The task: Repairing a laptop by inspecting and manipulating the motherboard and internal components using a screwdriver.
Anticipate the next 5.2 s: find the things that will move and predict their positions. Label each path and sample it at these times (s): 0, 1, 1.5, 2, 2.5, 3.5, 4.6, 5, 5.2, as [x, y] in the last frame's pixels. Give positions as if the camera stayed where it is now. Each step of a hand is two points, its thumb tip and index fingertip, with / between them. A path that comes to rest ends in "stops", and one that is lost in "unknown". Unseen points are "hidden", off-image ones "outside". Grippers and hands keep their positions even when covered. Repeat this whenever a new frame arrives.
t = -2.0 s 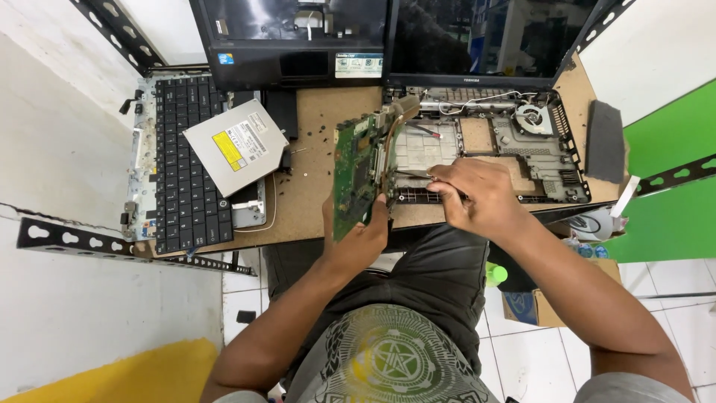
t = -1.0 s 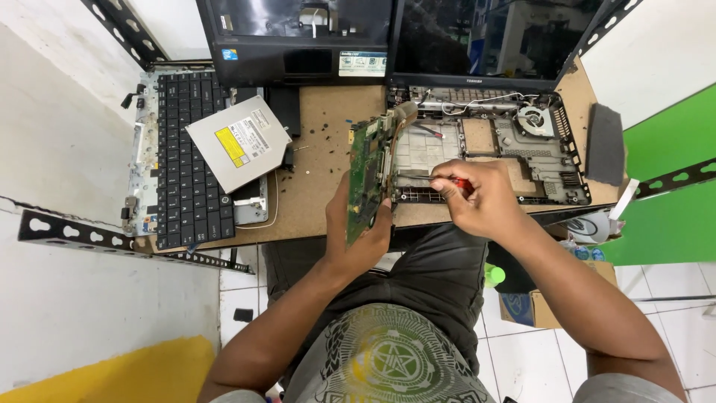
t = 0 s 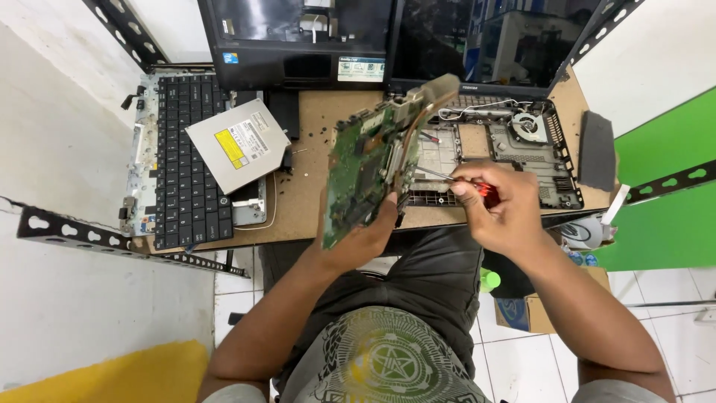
green laptop motherboard: [375, 168] [381, 184] [381, 182] [360, 202] [317, 215] [205, 213] [193, 226] stops
red-handled screwdriver: [461, 184] [463, 187] [455, 189] [447, 206] [414, 222] [503, 229] [477, 214] stops
opened Toshiba laptop chassis with screen: [481, 123] [481, 123] [481, 123] [481, 123] [481, 123] [481, 123] [482, 135] stops
left hand: [396, 205]/[394, 168] [366, 204]/[401, 193] [383, 204]/[394, 181] [365, 215]/[375, 193] [340, 241]/[332, 213] [238, 219]/[214, 202] [212, 243]/[213, 242] stops
right hand: [454, 182]/[450, 185] [455, 187]/[455, 185] [455, 194]/[453, 192] [452, 210]/[441, 213] [410, 214]/[406, 222] [491, 203]/[489, 229] [460, 202]/[484, 214] [467, 209]/[490, 225] [465, 207]/[486, 223]

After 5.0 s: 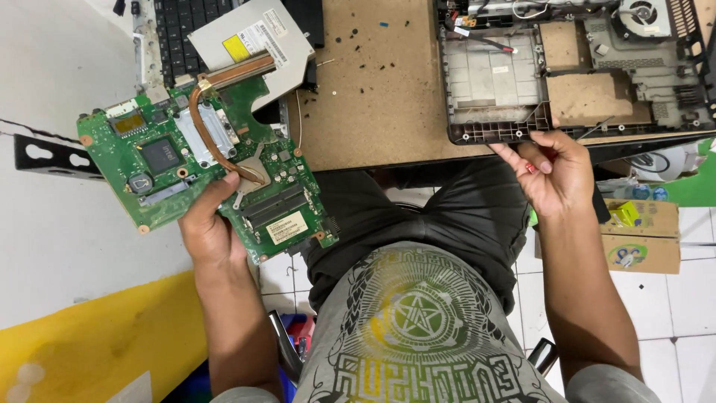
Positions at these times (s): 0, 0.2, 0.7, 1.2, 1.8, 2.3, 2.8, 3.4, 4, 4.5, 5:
green laptop motherboard: [209, 159] [210, 158] [245, 148] [370, 129] [436, 80] [441, 81] [442, 89] stops
red-handled screwdriver: [550, 154] [550, 150] [570, 148] [559, 175] [572, 95] [578, 78] [562, 68] [544, 71] [531, 63] [520, 58] [523, 55]
opened Toshiba laptop chassis with screen: [571, 37] [569, 34] [562, 17] stops
left hand: [236, 181]/[235, 180] [235, 180]/[237, 177] [275, 163]/[270, 159] [382, 149]/[383, 142] [442, 116]/[440, 87] [458, 103]/[438, 110] [458, 111]/[448, 100] [449, 114]/[445, 101] [447, 111]/[444, 124] [460, 85]/[455, 109] [453, 100]/[432, 131]
right hand: [534, 137]/[563, 158] [532, 134]/[558, 155] [558, 120]/[543, 155] [548, 177]/[527, 149] [547, 105]/[547, 83] [558, 82]/[562, 73] [557, 64]/[561, 58] [537, 67]/[548, 48] [524, 61]/[542, 30] [518, 59]/[557, 30] [537, 48]/[551, 25]

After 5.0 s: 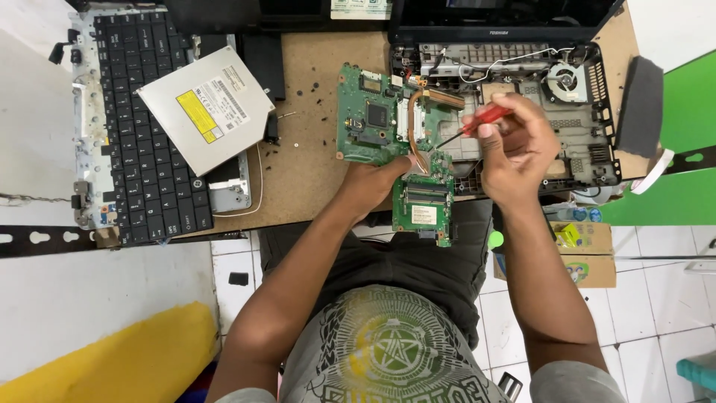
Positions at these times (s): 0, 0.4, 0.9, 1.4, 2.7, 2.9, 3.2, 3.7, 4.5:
left hand: [412, 155]/[394, 183] [413, 159]/[402, 179] [403, 169]/[394, 151] [413, 160]/[394, 184] [412, 158]/[413, 152] [411, 157]/[413, 150] [412, 157]/[407, 166] [409, 161]/[395, 178] [411, 159]/[403, 142]
right hand: [485, 118]/[496, 101] [472, 114]/[483, 86] [474, 113]/[486, 91] [473, 114]/[488, 101] [479, 119]/[503, 89] [472, 123]/[492, 95] [478, 116]/[509, 76] [481, 116]/[493, 94] [454, 133]/[468, 113]

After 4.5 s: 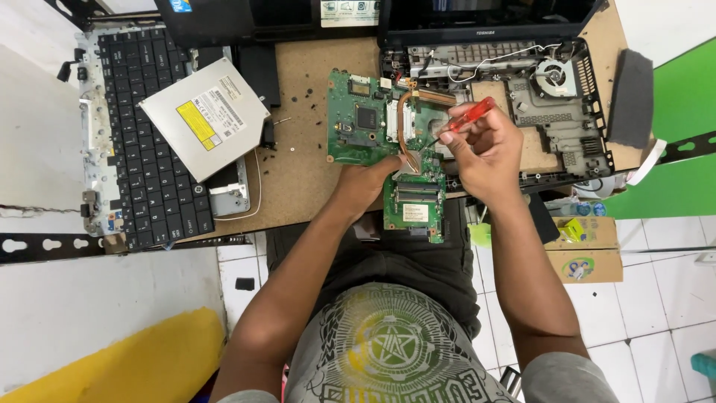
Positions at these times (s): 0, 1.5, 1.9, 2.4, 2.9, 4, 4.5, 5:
red-handled screwdriver: [462, 120] [435, 144] [435, 139] [437, 143] [440, 149] [439, 147] stops
left hand: [403, 157]/[396, 141] [403, 170]/[396, 152] [403, 166]/[393, 147] [399, 173]/[391, 153] [405, 172]/[400, 159] [403, 173]/[393, 150] [407, 168]/[396, 144] [410, 162]/[396, 138]
right hand: [442, 130]/[454, 110] [422, 145]/[422, 151] [426, 145]/[428, 145] [427, 148]/[426, 151] [434, 143]/[419, 146] [432, 143]/[427, 149] [426, 146]/[427, 144] [426, 146]/[426, 148]

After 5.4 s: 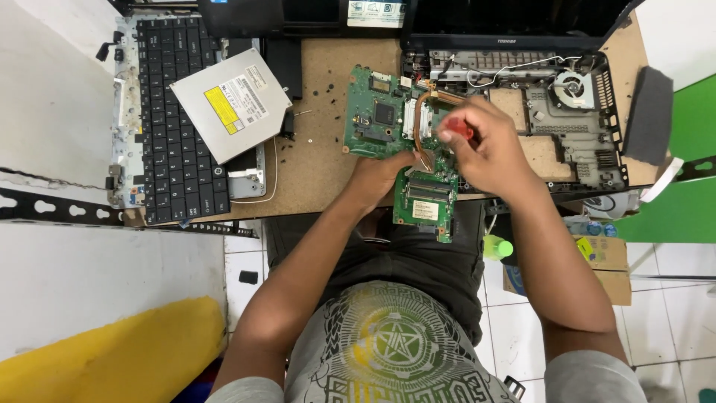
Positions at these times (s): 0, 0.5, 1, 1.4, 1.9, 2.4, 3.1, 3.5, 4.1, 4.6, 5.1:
green laptop motherboard: [405, 146] [411, 166] [407, 166] [424, 168] [425, 168] [410, 162] [404, 160] [409, 159] [420, 171] stops
red-handled screwdriver: [454, 129] [306, 89] [288, 123] [290, 135] [288, 137] [247, 106] [281, 112] [262, 103] [294, 144] [294, 125] [292, 129]
right hand: [444, 130]/[440, 132] [321, 94]/[329, 105] [314, 117]/[316, 128] [307, 141]/[312, 142] [306, 143]/[312, 142] [237, 122]/[265, 140] [274, 134]/[286, 134] [252, 110]/[283, 119] [313, 154]/[318, 145] [293, 140]/[315, 122] [307, 121]/[316, 130]

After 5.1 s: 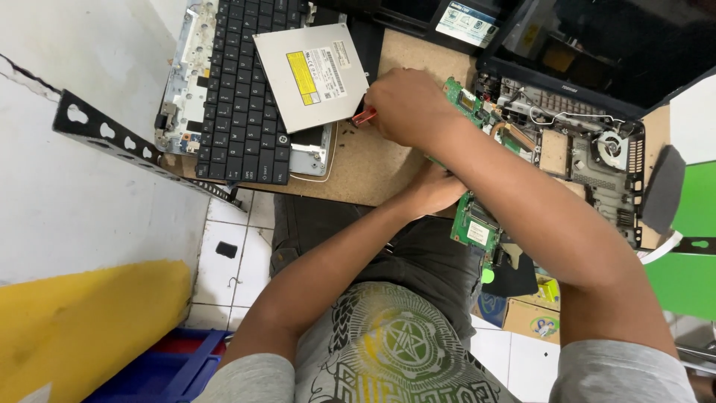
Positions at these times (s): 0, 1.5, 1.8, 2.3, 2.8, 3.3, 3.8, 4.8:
green laptop motherboard: [475, 190] [478, 195] [479, 195] [479, 195] [480, 171] [485, 168] [492, 173] [516, 171]
red-handled screwdriver: [367, 116] [374, 132] [370, 136] [369, 136] [412, 82] [549, 85] [572, 135] [593, 159]
left hand: [477, 177]/[474, 169] [470, 180]/[475, 169] [469, 181]/[474, 169] [466, 182]/[474, 169] [489, 182]/[464, 194] [483, 192]/[458, 197] [477, 191]/[449, 186] [487, 159]/[484, 126]
right hand: [384, 113]/[390, 124] [390, 131]/[375, 134] [389, 134]/[381, 141] [387, 134]/[380, 142] [428, 92]/[432, 104] [515, 86]/[506, 94] [542, 145]/[542, 156] [578, 172]/[567, 165]

